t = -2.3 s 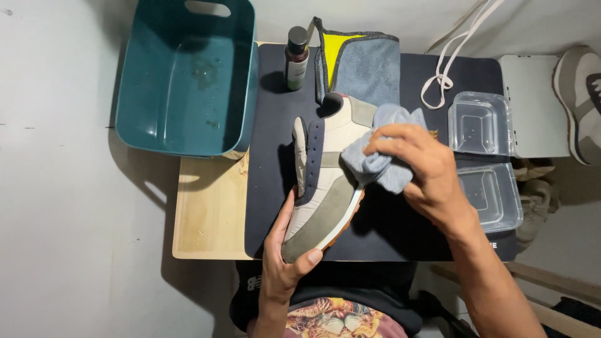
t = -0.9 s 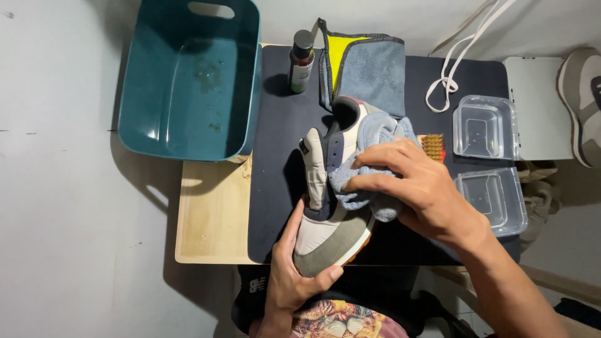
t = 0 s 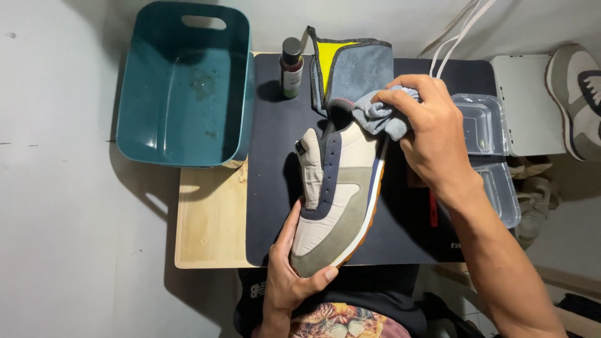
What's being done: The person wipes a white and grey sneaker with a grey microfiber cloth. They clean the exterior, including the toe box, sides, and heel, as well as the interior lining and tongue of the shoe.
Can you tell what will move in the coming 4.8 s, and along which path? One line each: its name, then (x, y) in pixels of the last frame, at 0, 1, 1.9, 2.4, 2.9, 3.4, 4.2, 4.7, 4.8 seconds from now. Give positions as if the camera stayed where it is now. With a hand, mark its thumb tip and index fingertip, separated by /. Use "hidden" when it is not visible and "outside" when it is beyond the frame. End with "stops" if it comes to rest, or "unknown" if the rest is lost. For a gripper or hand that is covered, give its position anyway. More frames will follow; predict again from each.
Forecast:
white and grey unlaced sneaker: (340, 188) (327, 190) (342, 183) (332, 179) (339, 177) (330, 188) (339, 184) (340, 190) (340, 191)
grey microfiber cloth: (385, 111) (365, 149) (430, 201) (368, 194) (350, 272) (365, 170) (365, 278) (383, 201) (383, 206)
left hand: (333, 266)/(301, 198) (324, 259)/(299, 198) (336, 264)/(300, 195) (331, 257)/(293, 195) (322, 258)/(292, 197) (330, 260)/(293, 200) (336, 269)/(292, 207) (348, 271)/(291, 213) (349, 268)/(291, 214)
right hand: (383, 115)/(377, 99) (362, 165)/(351, 152) (448, 219)/(422, 199) (385, 254)/(351, 208) outside/(336, 317) (391, 214)/(350, 174) (405, 333)/(354, 303) (393, 221)/(380, 200) (395, 227)/(382, 208)

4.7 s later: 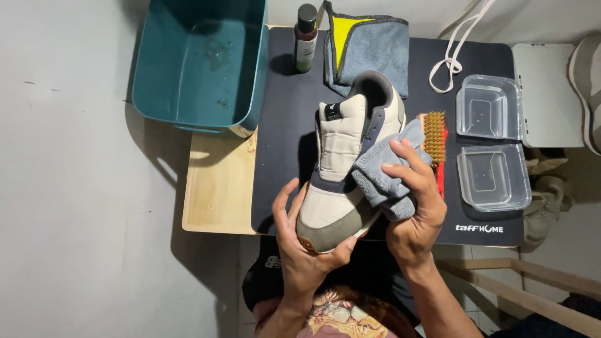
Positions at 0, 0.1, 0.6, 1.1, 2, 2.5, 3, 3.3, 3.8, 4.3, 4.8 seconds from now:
white and grey unlaced sneaker: (347, 160) (347, 160) (350, 149) (353, 148) (353, 151) (357, 143) (356, 144) (355, 145) (356, 147) (353, 145) (354, 142)
grey microfiber cloth: (390, 171) (389, 177) (377, 213) (411, 258) (342, 261) (339, 222) (377, 214) (336, 224) (333, 217) (344, 243) (320, 210)
left hand: (351, 238)/(297, 181) (352, 237)/(298, 182) (364, 233)/(304, 178) (365, 224)/(303, 175) (337, 214)/(291, 174) (324, 208)/(307, 173) (334, 210)/(306, 171) (320, 208)/(305, 173) (333, 212)/(305, 175) (347, 215)/(307, 173) (330, 210)/(266, 177)
right hand: (398, 191)/(387, 170) (400, 198)/(388, 177) (369, 238)/(373, 215) (401, 267)/(408, 227) (366, 257)/(335, 237) (369, 248)/(335, 210) (391, 227)/(373, 201) (361, 242)/(328, 215) (358, 233)/(332, 202) (360, 245)/(334, 226) (336, 230)/(314, 196)

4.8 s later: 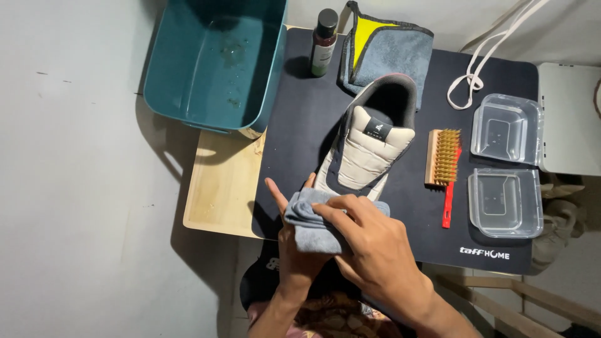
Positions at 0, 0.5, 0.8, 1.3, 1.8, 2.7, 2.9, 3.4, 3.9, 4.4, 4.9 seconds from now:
white and grey unlaced sneaker: (364, 153) (344, 149) (345, 148) (344, 147) (339, 144) (340, 144) (334, 142) stops
grey microfiber cloth: (324, 222) (394, 257) (389, 205) (366, 203) (337, 239) (369, 195) (351, 217) (395, 268) (370, 152) (358, 200) (327, 255)
left hand: (334, 220)/(271, 182) (346, 229)/(299, 177) (346, 251)/(302, 178) (340, 237)/(312, 196) (310, 221)/(313, 201) (329, 231)/(305, 195) (320, 218)/(305, 196) (322, 228)/(300, 192) (322, 225)/(297, 193) (324, 231)/(272, 178) (314, 221)/(269, 177)
right hand: (338, 243)/(318, 207) (394, 255)/(392, 239) (395, 209)/(396, 191) (379, 221)/(366, 197) (335, 274)/(311, 264) (376, 222)/(361, 208) (357, 274)/(337, 244) (429, 280)/(397, 244) (389, 176)/(365, 152) (360, 232)/(328, 212) (336, 293)/(308, 277)

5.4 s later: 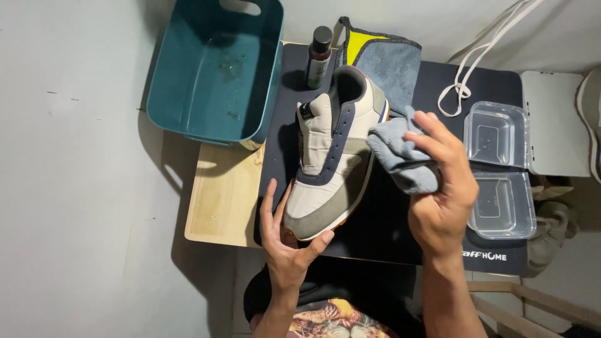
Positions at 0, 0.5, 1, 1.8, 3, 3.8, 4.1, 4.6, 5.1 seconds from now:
white and grey unlaced sneaker: (334, 155) (334, 155) (336, 151) (331, 152) (327, 155) (326, 145) (326, 146) (330, 150) (321, 142)
grey microfiber cloth: (402, 153) (370, 159) (372, 172) (348, 218) (380, 127) (343, 199) (330, 210) (444, 127) (365, 163)
left hand: (330, 232)/(274, 181) (329, 229)/(277, 176) (331, 227)/(276, 172) (306, 214)/(273, 178) (318, 224)/(277, 166) (294, 209)/(271, 166) (293, 204)/(271, 167) (296, 211)/(271, 167) (288, 203)/(273, 165)
right hand: (413, 167)/(404, 143) (369, 172)/(365, 149) (385, 195)/(358, 175) (366, 259)/(323, 241) (393, 150)/(381, 108) (355, 224)/(325, 201) (339, 246)/(313, 220) (438, 136)/(450, 107) (373, 178)/(363, 160)

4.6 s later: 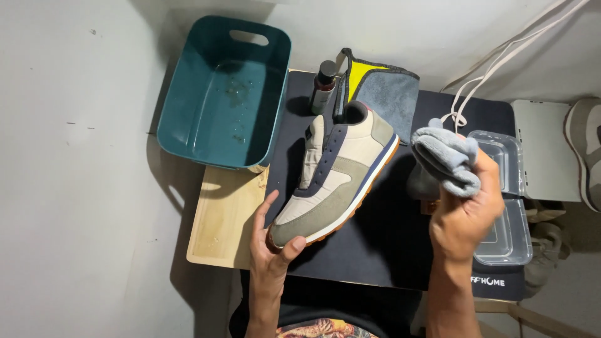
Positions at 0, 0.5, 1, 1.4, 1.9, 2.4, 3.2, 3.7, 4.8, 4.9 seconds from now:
grey microfiber cloth: (445, 160) (370, 191) (319, 251) (431, 197) (384, 142) (365, 199) (330, 271) (372, 202) (397, 261) (411, 238)
left hand: (302, 237)/(275, 190) (295, 231)/(278, 189) (291, 230)/(277, 192) (302, 241)/(276, 193) (303, 243)/(273, 193) (317, 251)/(273, 196) (311, 250)/(270, 198) (325, 254)/(270, 198) (302, 248)/(258, 200) (300, 251)/(254, 198)
right hand: (440, 169)/(451, 141) (377, 207)/(367, 189) (320, 276)/(304, 262) (425, 206)/(443, 182) (403, 177)/(389, 126) (382, 239)/(360, 192) (332, 328)/(314, 277) (387, 236)/(374, 192) (414, 254)/(416, 230) (440, 230)/(444, 210)

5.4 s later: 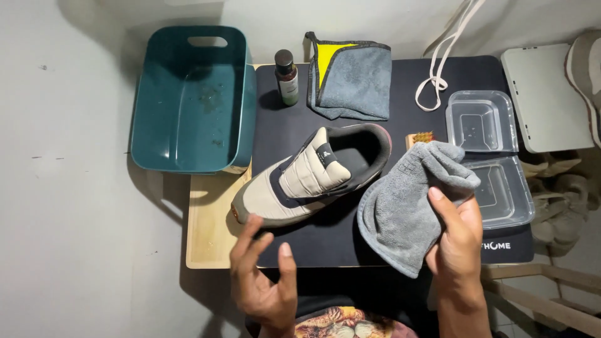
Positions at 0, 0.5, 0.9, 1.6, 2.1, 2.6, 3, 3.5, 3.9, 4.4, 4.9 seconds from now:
white and grey unlaced sneaker: (308, 177) (308, 177) (307, 175) (323, 196) (328, 207) (323, 195) (320, 188) (313, 182) (317, 195) (311, 188) (311, 187)
grey microfiber cloth: (413, 202) (449, 201) (441, 193) (419, 187) (472, 145) (402, 172) (422, 174) (411, 224) (463, 160) (395, 171) (405, 169)
left hand: (284, 243)/(268, 232) (420, 173)/(398, 135) (367, 179)/(382, 119) (381, 224)/(396, 186) (368, 246)/(359, 205) (364, 226)/(376, 198) (380, 208)/(389, 182) (371, 194)/(373, 169) (374, 221)/(385, 197) (364, 218)/(372, 218) (368, 215)/(378, 217)
right hand: (433, 190)/(436, 161) (454, 205)/(468, 173) (443, 201)/(490, 162) (434, 188)/(428, 149) (464, 153)/(500, 110) (421, 211)/(416, 177) (416, 209)/(429, 193) (424, 232)/(430, 214) (466, 170)/(481, 150) (411, 199)/(414, 163) (414, 213)/(424, 172)

